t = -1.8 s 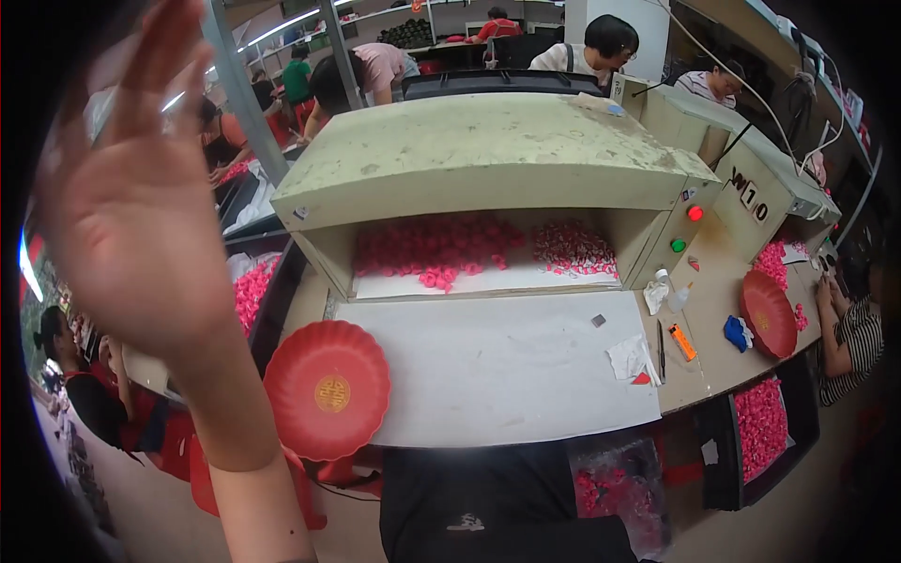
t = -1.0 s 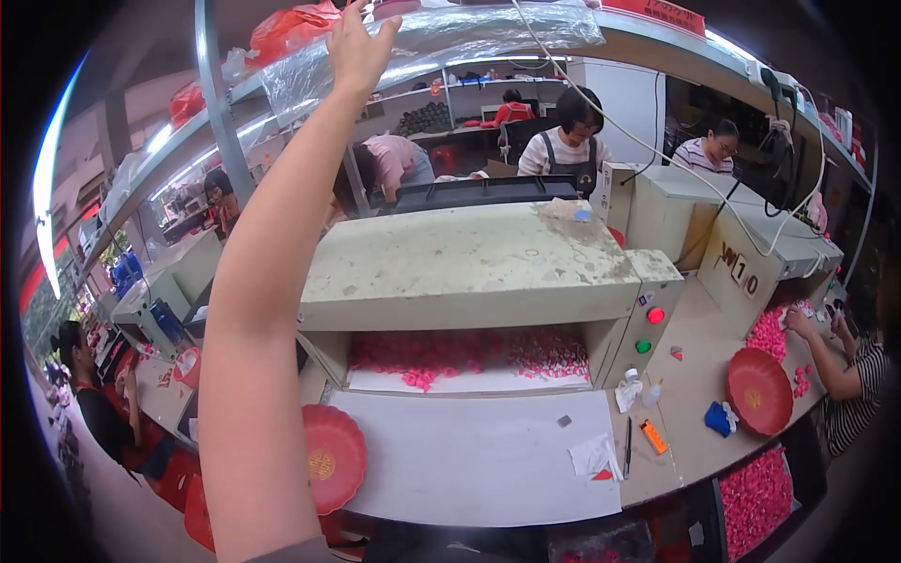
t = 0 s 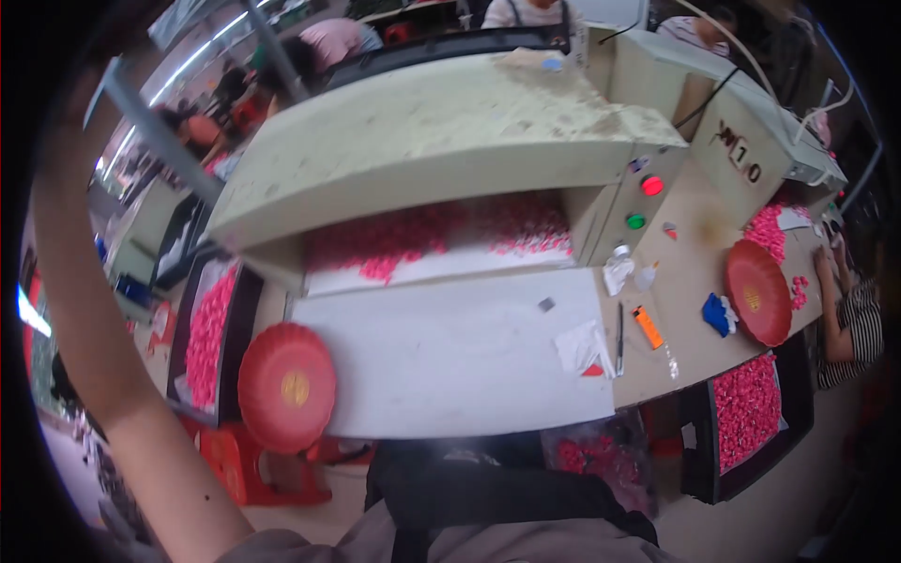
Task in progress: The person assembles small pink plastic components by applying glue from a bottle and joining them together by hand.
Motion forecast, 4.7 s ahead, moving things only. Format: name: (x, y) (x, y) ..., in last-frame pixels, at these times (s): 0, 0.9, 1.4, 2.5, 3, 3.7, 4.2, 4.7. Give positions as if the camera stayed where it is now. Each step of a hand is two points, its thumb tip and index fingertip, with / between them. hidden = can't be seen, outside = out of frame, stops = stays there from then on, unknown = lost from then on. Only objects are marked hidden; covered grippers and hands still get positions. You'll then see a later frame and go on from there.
clear drinking bottle with pink sleeve: hidden (334, 377) (337, 465) (389, 491) (406, 465) (389, 464) (374, 465) (318, 497)
pink bottle lid: hidden (321, 357) (341, 449) (381, 504) (373, 468) (358, 470) (492, 413) (502, 370)
red scalloped bowl with gold emblem: (289, 387) (289, 387) (299, 383) (285, 365) stops
right hand: (603, 456)/(600, 450) (557, 435)/(554, 433) (352, 360)/(362, 339) (375, 512)/(361, 480) (387, 514)/(346, 472) (378, 506)/(339, 481) (514, 446)/(500, 378) (525, 374)/(511, 344)

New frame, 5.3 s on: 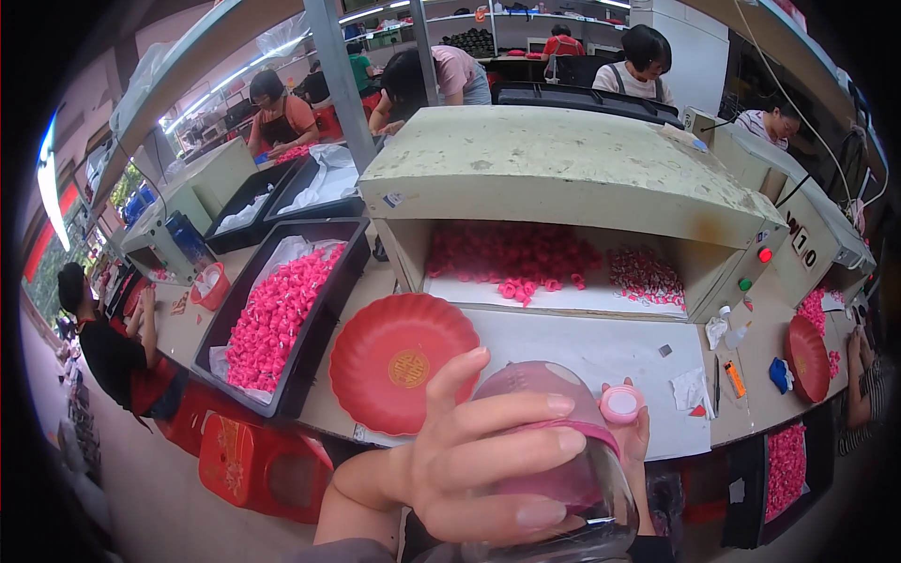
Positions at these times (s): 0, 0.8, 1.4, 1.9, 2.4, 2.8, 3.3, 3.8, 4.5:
clear drinking bottle with pink sleeve: (546, 462) (562, 439) (562, 438) (579, 431) (587, 430) (601, 439) (618, 427) (634, 456) (555, 489)
pink bottle lid: (621, 404) hidden hidden hidden hidden hidden hidden hidden (583, 476)
left hand: (570, 502)/(550, 501) (576, 520)/(540, 526) (633, 479)/(557, 517) (650, 461)/(573, 508) (659, 471)/(600, 518) (667, 482)/(605, 539) (662, 482)/(613, 526) (634, 493)/(645, 507) (553, 521)/(566, 442)

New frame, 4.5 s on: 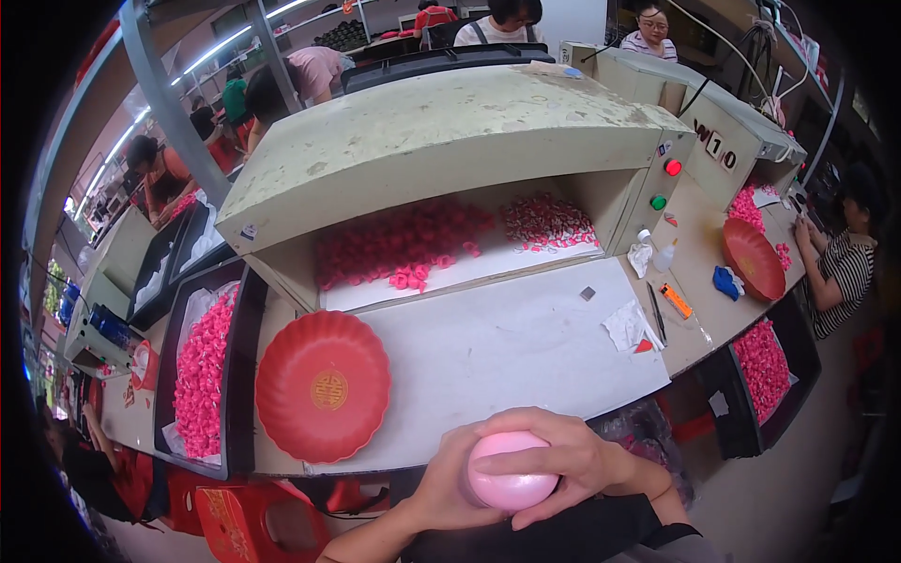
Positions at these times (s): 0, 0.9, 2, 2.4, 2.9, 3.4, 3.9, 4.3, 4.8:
clear drinking bottle with pink sleeve: (500, 479) (509, 520) (358, 257) hidden hidden hidden hidden hidden hidden
pink bottle lid: (512, 469) (535, 519) (329, 177) hidden hidden hidden hidden hidden hidden
small glue bottle with orange nozzle: (664, 256) (664, 256) (664, 256) (664, 256) (664, 256) (664, 256) (665, 262) (691, 274) (633, 319)
left hand: (511, 510)/(494, 428) (510, 556)/(540, 468) (402, 339)/(349, 205) unknown
right hand: (515, 522)/(487, 463) (565, 556)/(524, 555) (507, 365)/(504, 320) (517, 359)/(513, 348) (526, 361)/(521, 354) (622, 314)/(623, 304) (657, 266)/(664, 252) (682, 276)/(685, 264) (633, 300)/(630, 291)

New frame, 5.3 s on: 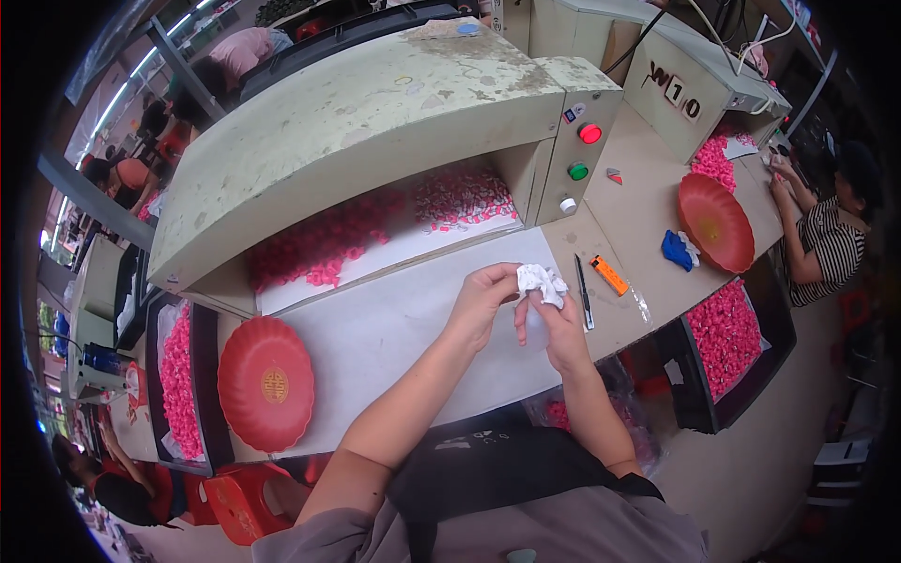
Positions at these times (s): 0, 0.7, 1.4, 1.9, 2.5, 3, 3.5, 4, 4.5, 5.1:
small glue bottle with orange nozzle: (536, 328) (556, 349) (576, 343) (556, 336) (552, 339) (554, 346) (566, 371) (455, 419) (376, 369) (455, 348)
crumpled white tissue: (542, 283) (516, 211) (586, 215) stops
left hand: (522, 280)/(532, 278) (495, 202)/(505, 202) (574, 238)/(576, 230) (549, 283)/(550, 292) (544, 280)/(546, 292) (549, 291)/(549, 299) (601, 544)/(650, 530) unknown
right hand: (534, 293)/(523, 287) (553, 317)/(546, 322) (591, 311)/(575, 313) (566, 306)/(547, 312) (560, 311)/(543, 317) (557, 319)/(544, 322) (555, 339)/(544, 342) (434, 396)/(427, 397) (360, 359)/(359, 355) (435, 350)/(442, 334)

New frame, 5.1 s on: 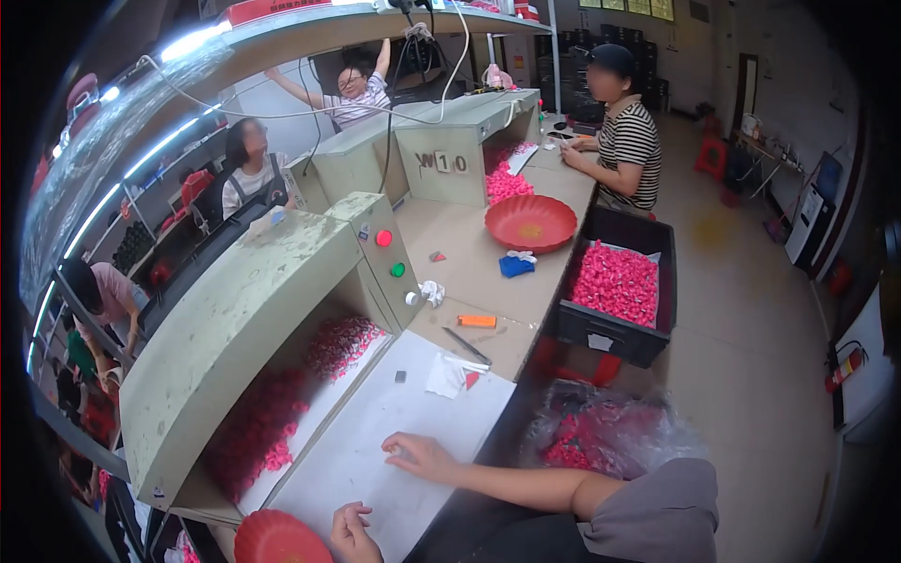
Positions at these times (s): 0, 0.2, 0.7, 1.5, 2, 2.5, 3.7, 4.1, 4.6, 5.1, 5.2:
small glue bottle with orange nozzle: (405, 453) (389, 463) (407, 442) (407, 450) (407, 451) (403, 451) (391, 456) (402, 443) (392, 448) (391, 466) (393, 474)
small pink plastic component: hidden hidden hidden hidden hidden hidden (265, 436) (342, 495) (363, 510) (376, 509) (376, 509)
left hand: (351, 511)/(361, 513) (334, 518)/(324, 510) (324, 522)/(300, 510) (300, 381)/(286, 375) (289, 376)/(273, 372) (287, 387)/(278, 383) (288, 441)/(274, 437) (349, 495)/(337, 481) (366, 517)/(359, 493) (386, 513)/(372, 498) (385, 513)/(371, 498)
right hand: (388, 461)/(385, 446) (393, 469)/(380, 451) (409, 452)/(395, 435) (409, 457)/(397, 445) (409, 461)/(396, 444) (406, 462)/(396, 444) (395, 463)/(380, 448) (406, 448)/(396, 432) (390, 451)/(392, 434) (387, 469)/(394, 451) (390, 482)/(395, 456)

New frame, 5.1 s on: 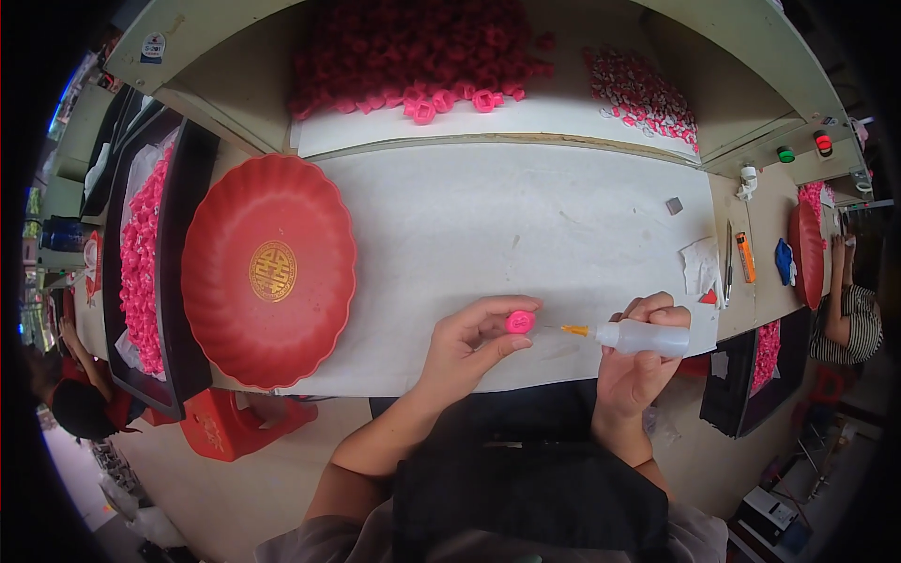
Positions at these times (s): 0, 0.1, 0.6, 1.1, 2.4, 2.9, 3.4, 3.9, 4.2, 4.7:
small glue bottle with orange nozzle: (641, 338) (634, 350) (619, 366) (608, 368) (589, 384) (591, 387) (587, 389) (675, 203) (651, 112) (624, 107)
small pink plastic component: (520, 322) (518, 323) (520, 321) (519, 323) (514, 318) (517, 320) (517, 321) (501, 316) (507, 315) (514, 314)
left hand: (525, 341)/(529, 306) (523, 338)/(529, 304) (523, 343)/(533, 307) (524, 346)/(531, 312) (519, 334)/(525, 303) (517, 337)/(528, 307) (517, 338)/(528, 305) (507, 334)/(510, 300) (513, 334)/(517, 298) (519, 332)/(523, 298)
right hand: (649, 351)/(652, 317) (632, 368)/(650, 327) (594, 390)/(635, 351) (577, 389)/(622, 354) (552, 405)/(600, 377) (553, 409)/(602, 381) (546, 409)/(596, 382) (658, 212)/(670, 193) (638, 116)/(640, 97) (612, 111)/(623, 108)

